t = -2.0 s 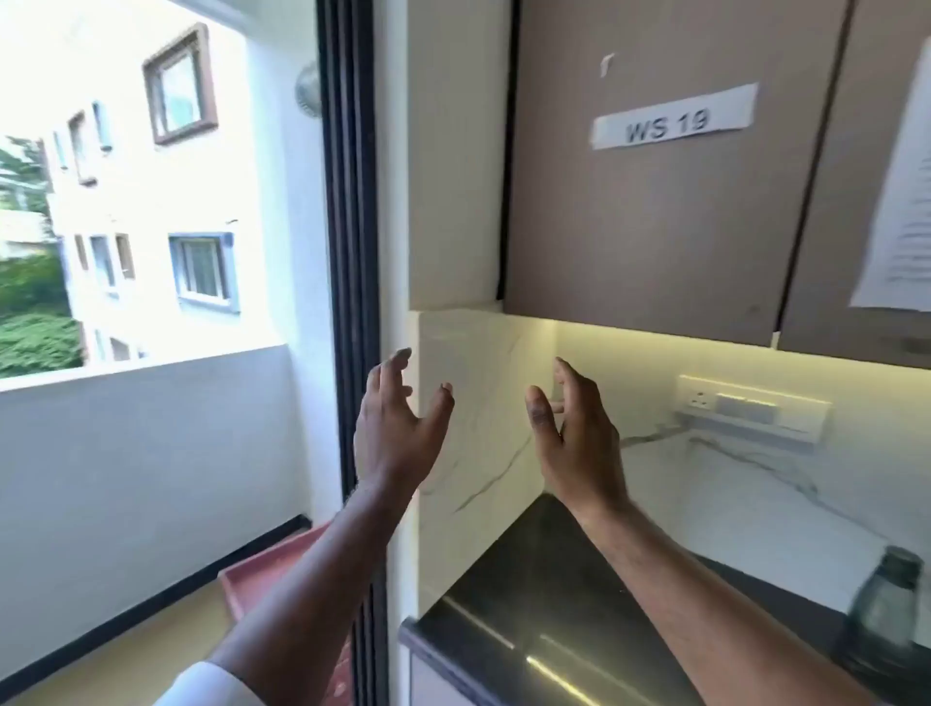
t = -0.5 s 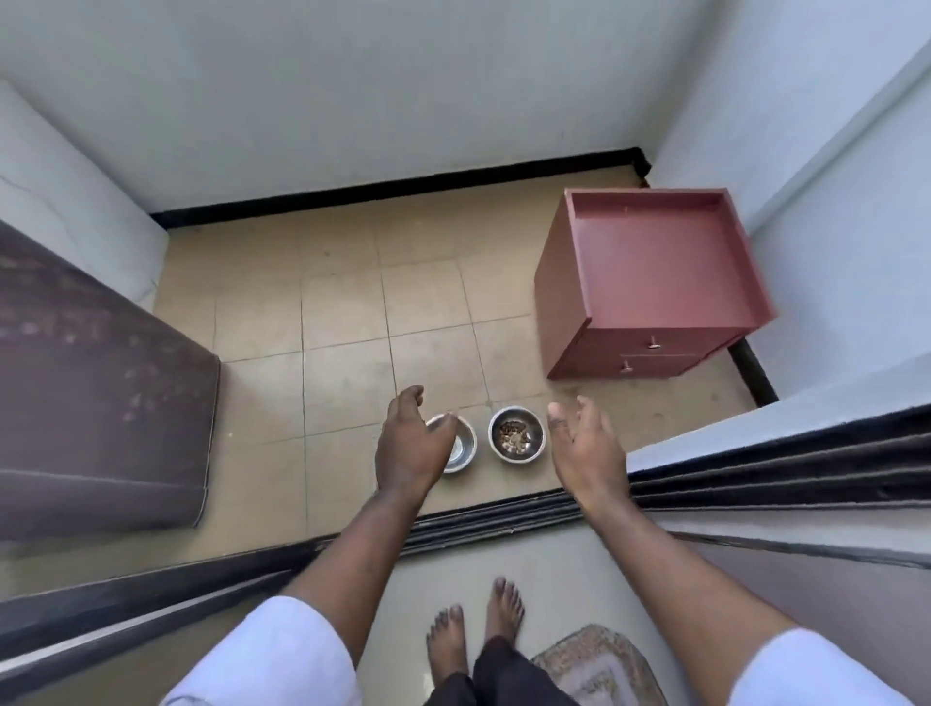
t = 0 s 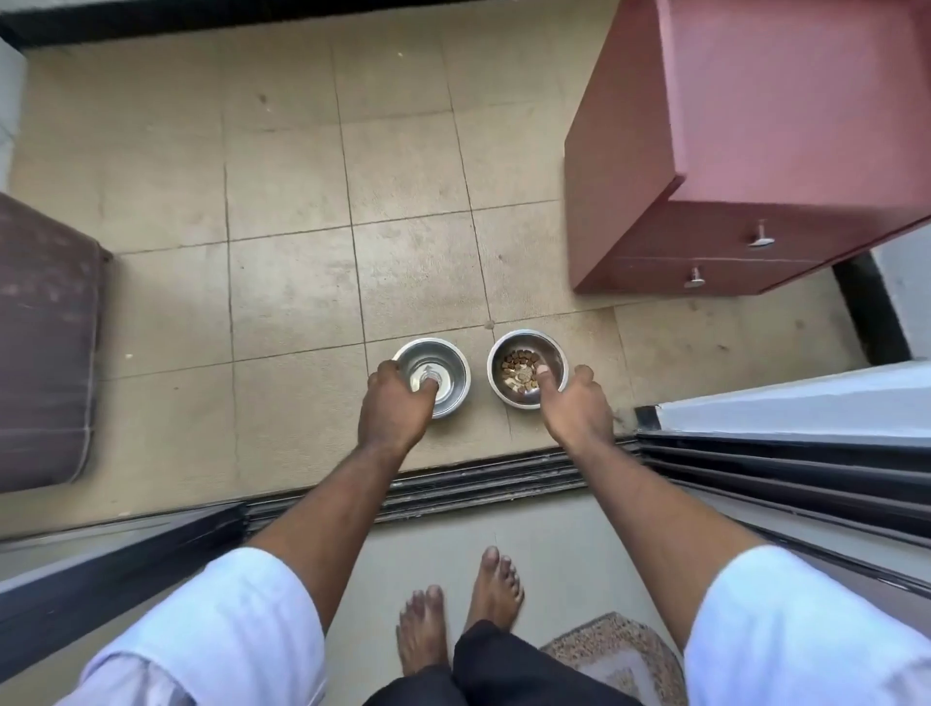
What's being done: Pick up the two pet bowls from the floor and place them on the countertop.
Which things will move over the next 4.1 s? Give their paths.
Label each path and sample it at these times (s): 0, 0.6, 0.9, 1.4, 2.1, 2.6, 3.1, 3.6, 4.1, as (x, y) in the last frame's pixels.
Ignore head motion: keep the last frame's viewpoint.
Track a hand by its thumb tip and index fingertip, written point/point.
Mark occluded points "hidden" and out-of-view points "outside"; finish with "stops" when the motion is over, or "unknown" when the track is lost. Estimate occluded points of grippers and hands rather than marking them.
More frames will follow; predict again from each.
steel water bowl: (432, 376) (431, 380) (430, 378) (438, 356) hidden hidden hidden hidden hidden
steel bowl with kibble: (527, 368) (526, 370) (527, 369) (557, 359) hidden hidden hidden hidden hidden
left hand: (431, 377)/(398, 364) (409, 398)/(394, 392) (401, 405)/(396, 392) (396, 390)/(395, 375) (287, 528)/(220, 419) unknown
right hand: (544, 368)/(573, 377) (535, 393)/(559, 401) (539, 406)/(556, 390) (580, 396)/(595, 378) outside unknown

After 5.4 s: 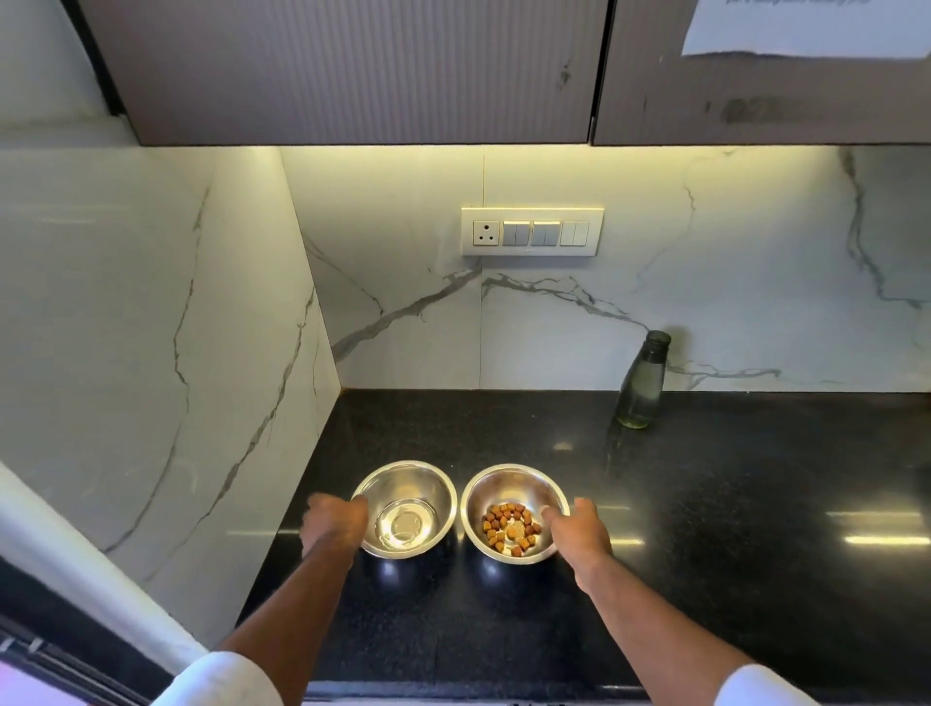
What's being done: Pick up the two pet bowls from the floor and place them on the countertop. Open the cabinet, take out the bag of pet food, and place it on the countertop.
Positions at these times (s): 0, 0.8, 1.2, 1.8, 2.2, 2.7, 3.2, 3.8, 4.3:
brown cabinet door labeled WS 19: (356, 70) (356, 70) outside outside outside outside hidden outside outside
left hand: (363, 504)/(330, 510) (419, 243)/(373, 187) (410, 158)/(374, 66) (425, 141)/outside (480, 172)/outside (329, 220)/outside outside (303, 250)/(260, 287) outside/(345, 13)
right hand: (546, 508)/(572, 502) (497, 247)/(542, 168) (515, 159)/(574, 135) (574, 63)/(574, 119) outside/(618, 25) unknown

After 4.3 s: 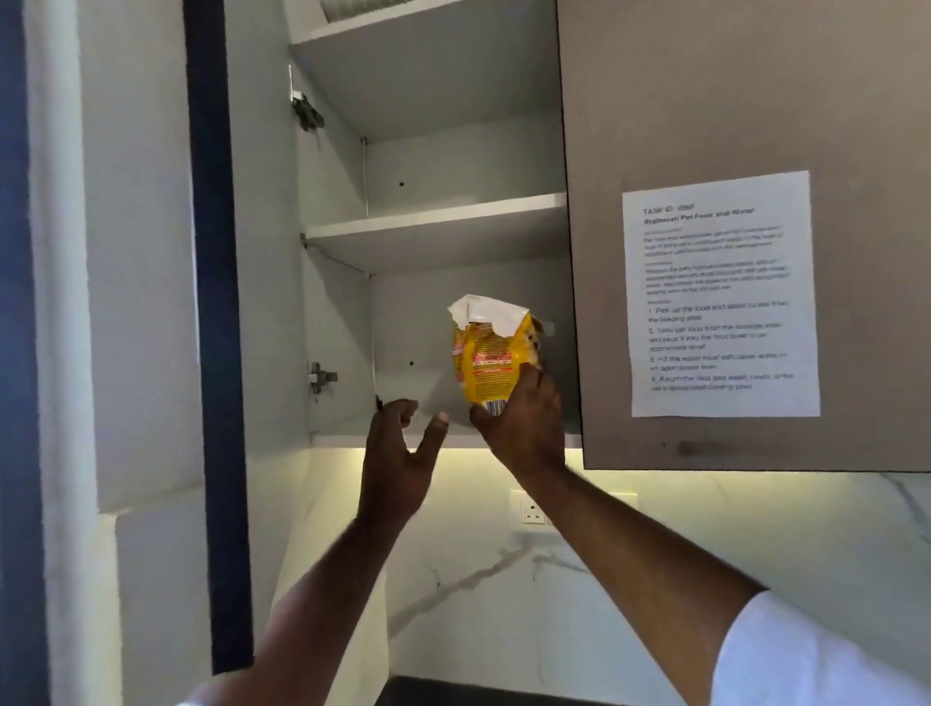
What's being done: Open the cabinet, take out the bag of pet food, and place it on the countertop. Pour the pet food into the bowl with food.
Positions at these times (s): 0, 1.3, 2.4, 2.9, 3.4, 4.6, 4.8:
yellow pet food bag: (495, 354) (495, 362) (651, 613) outside outside outside outside
left hand: (441, 415)/(418, 415) (456, 373)/(466, 387) (606, 654)/(618, 583) outside outside (574, 659)/(521, 590) (557, 607)/(504, 555)
right hand: (471, 408)/(522, 371) (479, 394)/(534, 349) (645, 671)/(679, 570) outside outside (640, 686)/(659, 603) (604, 625)/(621, 553)

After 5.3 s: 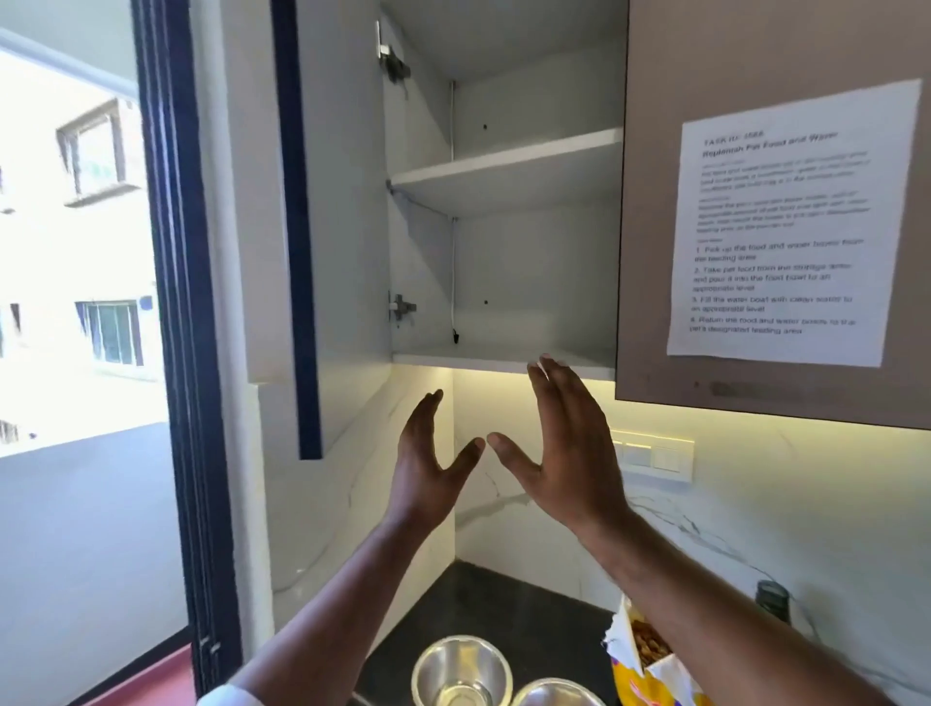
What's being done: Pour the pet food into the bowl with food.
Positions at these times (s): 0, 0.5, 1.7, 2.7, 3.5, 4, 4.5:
brown cabinet door labeled WS 19: (337, 197) (329, 162) (480, 175) (487, 207) (513, 357) stops
green water bottle: (772, 601) (772, 601) (772, 601) (772, 601) (772, 601) (760, 616) (765, 631)
left hand: (482, 442)/(433, 393) (355, 424)/(308, 407) (561, 415)/(523, 346) (573, 426)/(556, 386) (605, 553)/(587, 519) (631, 570)/(611, 541) (605, 561)/(587, 541)
right hand: (494, 427)/(534, 364) (345, 395)/(414, 313) (567, 363)/(578, 308) (578, 404)/(604, 354) (656, 573)/(710, 551) (733, 631)/(812, 639) (735, 637)/(785, 636)

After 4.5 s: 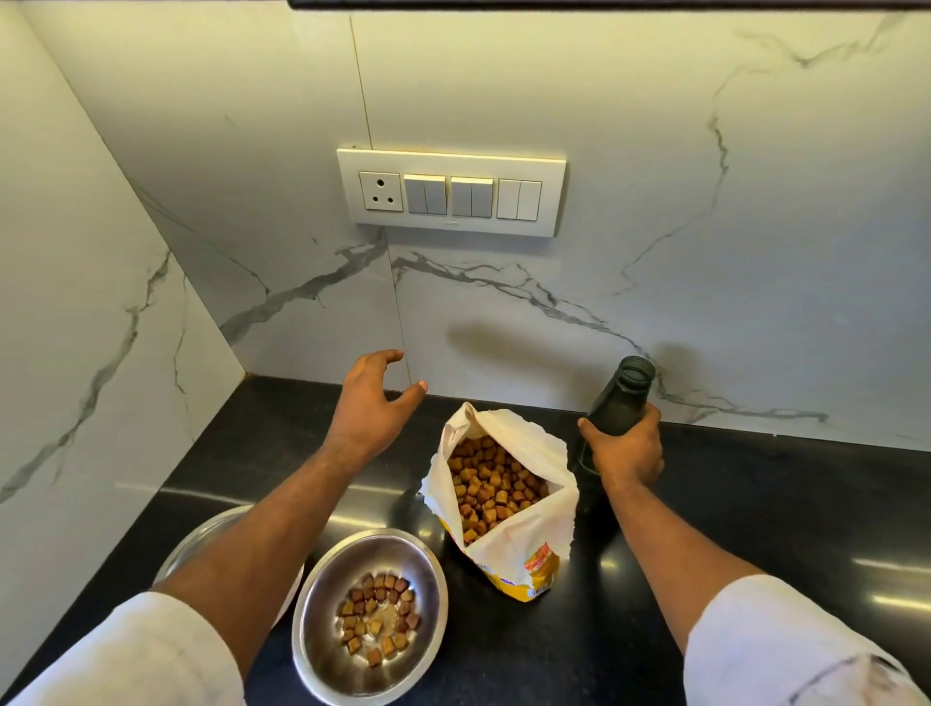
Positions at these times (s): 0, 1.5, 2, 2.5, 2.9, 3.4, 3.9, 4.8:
yellow pet food bag: (500, 502) (500, 502) (500, 502) (500, 502) (500, 502) (500, 502) (490, 510) (519, 499)
green water bottle: (617, 412) (355, 396) (336, 434) stops
left hand: (422, 381)/(398, 351) (176, 474)/(156, 439) (193, 489)/(176, 458) (224, 472)/(208, 439) (245, 477)/(229, 442) (398, 540)/(399, 458) (433, 544)/(450, 446) (480, 546)/(476, 464)
right hand: (583, 421)/(636, 406) (307, 432)/(359, 378) (294, 465)/(341, 416) (295, 473)/(338, 421) (300, 475)/(348, 416) (364, 524)/(412, 445) (460, 578)/(567, 497) (531, 572)/(556, 498)

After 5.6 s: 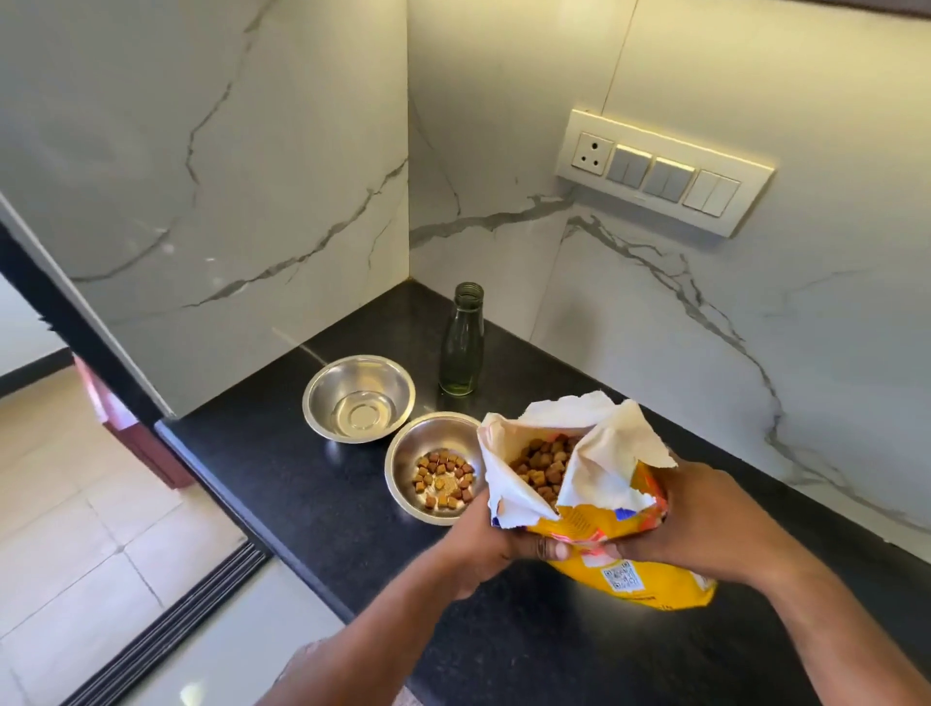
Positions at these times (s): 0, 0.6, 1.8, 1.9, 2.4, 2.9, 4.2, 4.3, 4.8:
yellow pet food bag: (589, 502) (565, 501) (565, 510) (565, 509) (565, 508) (567, 508) (570, 512) (572, 511) (569, 504)
left hand: (564, 555)/(558, 480) (537, 535)/(540, 491) (534, 541)/(544, 515) (533, 540)/(544, 514) (535, 539)/(546, 516) (538, 539)/(548, 519) (548, 543)/(555, 521) (550, 542)/(556, 520) (547, 534)/(551, 509)
right hand: (598, 560)/(606, 470) (552, 527)/(551, 430) (520, 506)/(527, 427) (520, 504)/(526, 426) (522, 501)/(525, 425) (523, 500)/(522, 422) (533, 505)/(521, 427) stops

